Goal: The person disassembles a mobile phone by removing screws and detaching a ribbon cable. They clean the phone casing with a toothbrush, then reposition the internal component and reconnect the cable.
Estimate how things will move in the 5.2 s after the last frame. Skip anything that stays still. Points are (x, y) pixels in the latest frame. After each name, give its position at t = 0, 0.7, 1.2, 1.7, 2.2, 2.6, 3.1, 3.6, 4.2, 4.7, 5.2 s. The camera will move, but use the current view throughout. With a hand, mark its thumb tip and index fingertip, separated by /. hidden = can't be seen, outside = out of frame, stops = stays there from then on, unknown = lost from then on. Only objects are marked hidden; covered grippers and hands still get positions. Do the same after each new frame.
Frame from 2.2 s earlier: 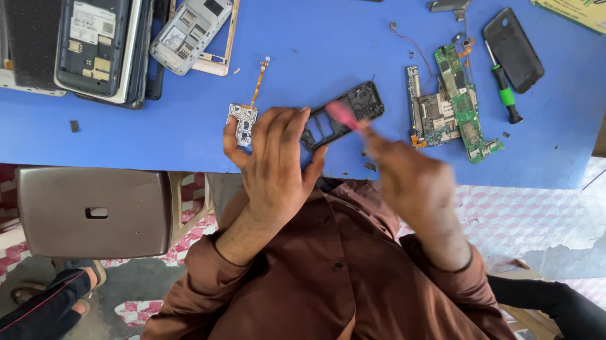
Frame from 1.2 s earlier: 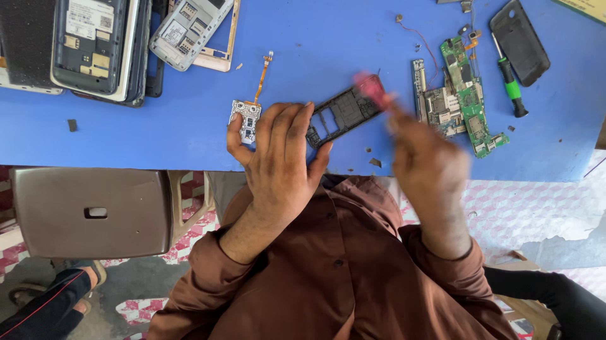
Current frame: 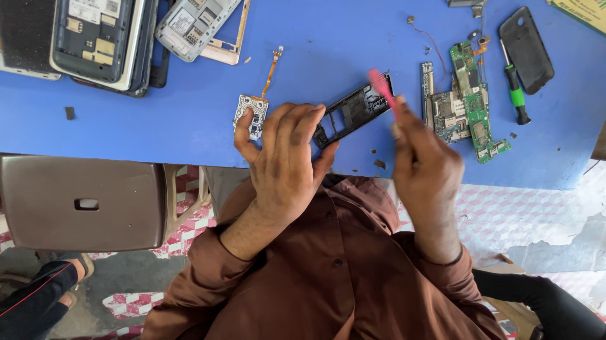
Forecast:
pink toothbrush: (401, 117) (389, 128) (406, 140) (429, 127) (428, 135) (422, 140) (429, 129) (412, 135) (427, 101) (406, 88) (402, 97)
left hand: (338, 139)/(316, 106) (336, 141)/(326, 113) (336, 140)/(329, 115) (337, 140)/(331, 117) (336, 142)/(330, 117) (334, 141)/(329, 116) (334, 142)/(328, 116) (335, 144)/(331, 117) (341, 145)/(321, 118) (343, 142)/(320, 117) (345, 139)/(320, 112)
right hand: (401, 137)/(390, 105) (402, 139)/(393, 112) (407, 148)/(407, 123) (433, 144)/(424, 129) (428, 146)/(426, 130) (429, 155)/(421, 134) (425, 139)/(429, 124) (423, 153)/(419, 134) (439, 130)/(459, 98) (420, 115)/(432, 87) (526, 123)/(542, 115)

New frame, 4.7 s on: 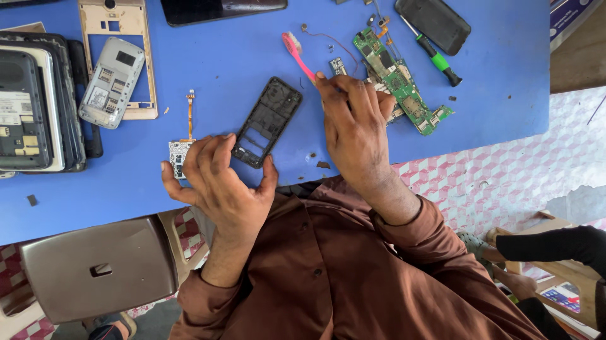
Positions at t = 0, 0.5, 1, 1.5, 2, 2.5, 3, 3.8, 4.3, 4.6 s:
black plastic phone casing: (267, 122) (269, 120) (244, 142) (244, 142) (244, 142) (239, 141) (240, 142) (237, 146) stops
pink toothbrush: (317, 83) (308, 96) stops
green and black screwdriver: (433, 54) (429, 51) (438, 42) (405, 130) (342, 126) (347, 138) (345, 139) (341, 123) (338, 124) (335, 125)
left hand: (268, 152)/(228, 138) (266, 149)/(227, 134) (260, 152)/(222, 135) (244, 173)/(219, 158) (256, 180)/(214, 153) (246, 167)/(227, 151) (245, 167)/(227, 151) stops
right hand: (326, 105)/(318, 78) (436, 77)/(446, 66) (436, 74)/(438, 52) (406, 176)/(400, 148) (325, 139)/(325, 123) (332, 132)/(335, 127) (327, 129)/(332, 128) (310, 108)/(316, 117) (305, 111)/(313, 120) (299, 112)/(307, 120)

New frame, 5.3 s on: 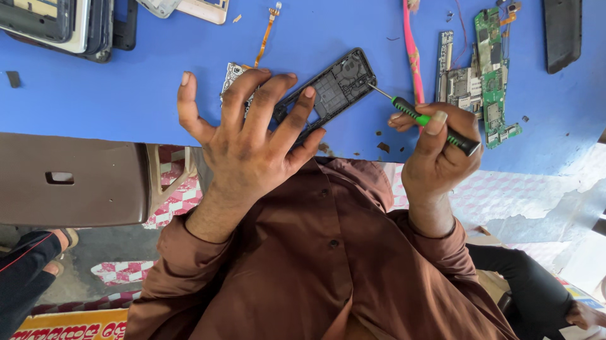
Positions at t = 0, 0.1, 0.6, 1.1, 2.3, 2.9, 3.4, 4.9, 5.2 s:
black plastic phone casing: (327, 93) (327, 93) (327, 94) (324, 95) hidden hidden (335, 82) hidden hidden
left hand: (318, 126)/(301, 99) (319, 125)/(301, 100) (320, 126)/(302, 100) (317, 136)/(303, 104) (360, 82)/(361, 76) (362, 67)/(362, 69) (361, 81)/(360, 76) (362, 80)/(367, 72) (363, 71)/(367, 68)
right hand: (439, 115)/(425, 112) (447, 113)/(429, 111) (448, 114)/(432, 111) (446, 113)/(427, 109) (442, 108)/(423, 103) (445, 111)/(429, 104) (448, 112)/(430, 105) (451, 115)/(431, 107) (454, 114)/(433, 106)

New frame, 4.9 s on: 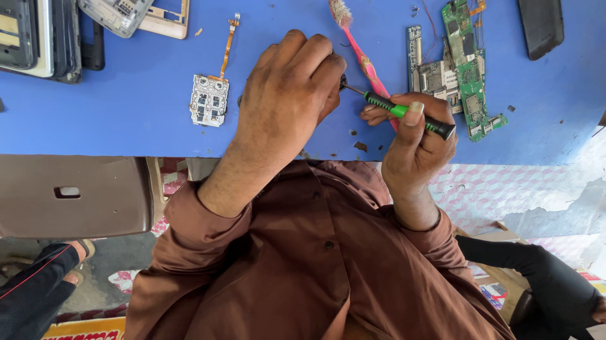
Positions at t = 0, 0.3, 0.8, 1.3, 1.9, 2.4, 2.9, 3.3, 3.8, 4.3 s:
black plastic phone casing: hidden hidden (292, 90) (292, 90) (292, 90) (292, 90) (291, 96) (287, 100) (281, 95) (267, 99)
green and black screwdriver: (395, 109) (397, 107) (396, 109) (390, 110) (391, 106) (405, 121) (414, 112) (388, 120) (381, 117) (398, 73)
left hand: (327, 80)/(329, 72) (325, 71)/(325, 68) (205, 48)/(205, 52) (130, 87)/(110, 78) (127, 102)/(107, 96) (267, 139)/(232, 106) (276, 134)/(246, 94) (276, 130)/(238, 99) (276, 129)/(236, 84) (278, 133)/(242, 82)
right hand: (418, 106)/(400, 100) (422, 105)/(403, 99) (423, 106)/(405, 100) (418, 107)/(404, 97) (419, 106)/(408, 96) (427, 140)/(427, 111) (424, 128)/(428, 101) (406, 126)/(403, 106) (395, 122)/(400, 103) (402, 79)/(416, 67)

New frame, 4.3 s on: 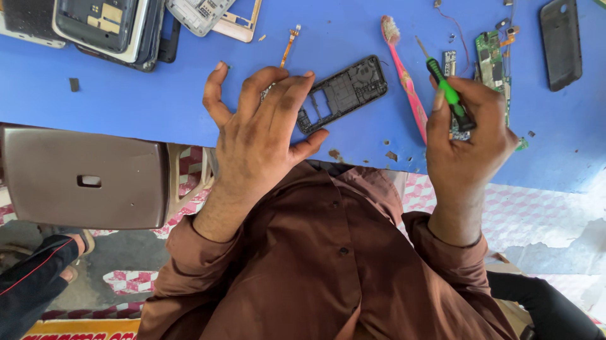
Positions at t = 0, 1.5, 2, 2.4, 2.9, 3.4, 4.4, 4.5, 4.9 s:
green and black screwdriver: (445, 87) (414, 73) stops
white keypad board with orange ribbon cable: (269, 91) (258, 85) (308, 105) (313, 103) (309, 104) (311, 108) stops
left hand: (321, 131)/(305, 79) (265, 111)/(228, 73) (304, 126)/(287, 91) (309, 125)/(301, 84) (305, 131)/(297, 89) (308, 131)/(299, 95) (309, 134)/(306, 116) stops
right hand: (443, 94)/(457, 84) (389, 140)/(393, 133) (416, 126)/(409, 113) (407, 118)/(401, 109) (393, 112)/(393, 94) (375, 106)/(399, 80) (384, 99)/(403, 79) (384, 98)/(402, 80) (382, 100)/(387, 87)

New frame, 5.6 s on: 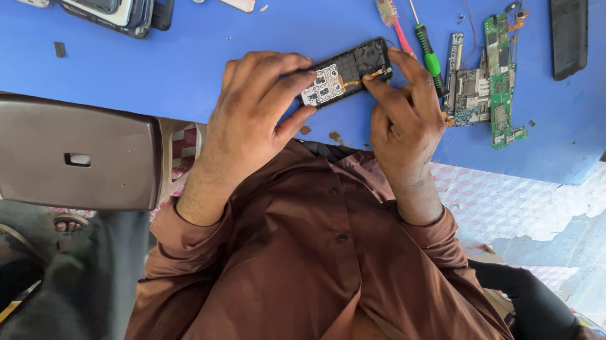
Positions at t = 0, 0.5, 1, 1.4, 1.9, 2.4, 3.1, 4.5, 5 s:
black plastic phone casing: (345, 74) (347, 73) (350, 75) (350, 75) (350, 75) (350, 75) (350, 75) (368, 70) (369, 69)
left hand: (314, 115)/(310, 78) (315, 112)/(310, 68) (311, 112)/(308, 56) (311, 103)/(296, 53) (313, 106)/(300, 57) (315, 105)/(309, 56) (317, 101)/(315, 56) (379, 79)/(386, 71) (375, 75)/(376, 72)
right hand: (387, 94)/(371, 79) (390, 91)/(374, 75) (422, 93)/(406, 70) (427, 102)/(409, 72) (424, 103)/(409, 71) (419, 101)/(406, 68) (405, 99)/(393, 73) (416, 100)/(409, 73) (417, 100)/(409, 73)

